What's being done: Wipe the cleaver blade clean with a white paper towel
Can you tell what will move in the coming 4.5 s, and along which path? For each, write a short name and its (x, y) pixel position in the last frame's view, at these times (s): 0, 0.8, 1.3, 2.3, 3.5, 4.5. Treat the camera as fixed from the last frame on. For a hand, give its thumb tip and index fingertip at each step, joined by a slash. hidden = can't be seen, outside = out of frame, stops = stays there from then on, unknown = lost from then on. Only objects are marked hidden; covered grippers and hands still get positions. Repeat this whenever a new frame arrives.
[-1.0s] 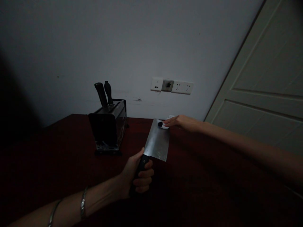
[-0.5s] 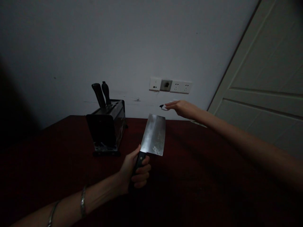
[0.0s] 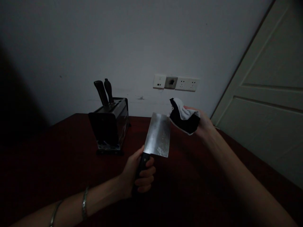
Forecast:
steel cleaver with black handle: (155, 142) (161, 136) (160, 131) (162, 129) (156, 128) (157, 124)
white paper towel: (184, 117) (167, 137) (163, 139) (156, 142) (157, 132) (159, 129)
left hand: (146, 147)/(148, 166) (166, 160)/(163, 159) (166, 157)/(160, 161) (166, 161)/(157, 164) (159, 145)/(153, 148) (160, 138)/(152, 143)
right hand: (182, 107)/(177, 105) (163, 140)/(159, 138) unknown

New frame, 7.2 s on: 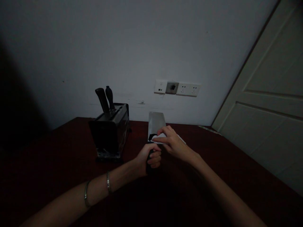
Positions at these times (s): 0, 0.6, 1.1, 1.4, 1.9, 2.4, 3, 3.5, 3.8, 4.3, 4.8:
steel cleaver with black handle: (155, 131) (155, 131) (156, 132) (156, 132) (154, 132) (156, 133) (156, 132) (157, 127) (158, 127) (156, 125) (158, 127)
white paper towel: (160, 137) (162, 137) (162, 138) (161, 138) (160, 139) (161, 139) (181, 127) (181, 127) (181, 128) (180, 126) (174, 128)
left hand: (159, 149)/(151, 154) (159, 149)/(151, 154) (160, 151)/(151, 156) (159, 151)/(151, 155) (159, 150)/(151, 154) (160, 151)/(151, 155) (156, 144)/(152, 148) (151, 133)/(157, 141) (155, 134)/(159, 140) (160, 138)/(156, 144) (164, 143)/(158, 144)
right hand: (161, 142)/(152, 141) (162, 142)/(153, 141) (162, 142)/(153, 142) (161, 143)/(151, 142) (161, 143)/(151, 142) (160, 144)/(152, 143) (184, 129)/(174, 122) (184, 130)/(174, 124) (184, 130)/(174, 124) (183, 129)/(173, 120) (179, 130)/(169, 125)

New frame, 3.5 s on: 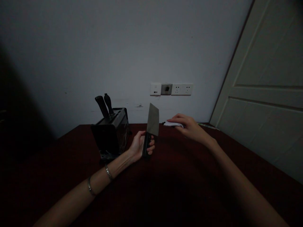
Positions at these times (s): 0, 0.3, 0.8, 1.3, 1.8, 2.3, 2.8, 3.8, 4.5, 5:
steel cleaver with black handle: (151, 126) (152, 126) (151, 124) (153, 126) (153, 128) (150, 127) (148, 125) (145, 128) (147, 129) (147, 134)
white paper towel: (173, 124) (173, 124) (171, 123) (167, 125) (161, 133) (159, 133) (158, 133) (158, 133) (156, 135) (157, 136)
left hand: (147, 132)/(152, 138) (150, 132)/(154, 138) (155, 135)/(152, 141) (159, 140)/(154, 141) (161, 142)/(156, 144) (159, 139)/(156, 143) (158, 138)/(154, 143) (155, 137)/(153, 143) (158, 138)/(155, 143) (157, 142)/(154, 147)
right hand: (175, 126)/(166, 122) (175, 126)/(166, 122) (174, 125)/(165, 118) (171, 127)/(161, 123) (164, 136)/(156, 136) (162, 136)/(153, 136) (161, 136)/(152, 136) (162, 136)/(151, 136) (160, 137)/(150, 137) (161, 138)/(151, 140)

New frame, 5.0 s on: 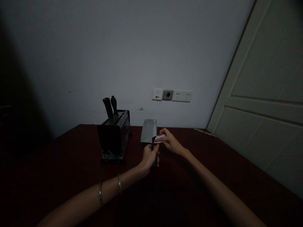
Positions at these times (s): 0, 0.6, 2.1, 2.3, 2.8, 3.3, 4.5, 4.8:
steel cleaver with black handle: (150, 136) (150, 134) (151, 134) (150, 131) (150, 131) (150, 130) (157, 137) (159, 138)
white paper towel: (160, 139) (160, 138) (163, 138) (168, 140) (163, 164) (166, 172) stops
left hand: (159, 144)/(157, 148) (160, 144)/(157, 148) (162, 142)/(157, 147) (160, 140)/(157, 146) stops
right hand: (163, 141)/(154, 142) (163, 141)/(153, 141) (165, 141)/(156, 142) (173, 144)/(162, 141) (167, 170)/(156, 166) (173, 161)/(164, 151) (161, 160)/(155, 151) (162, 158)/(156, 149)

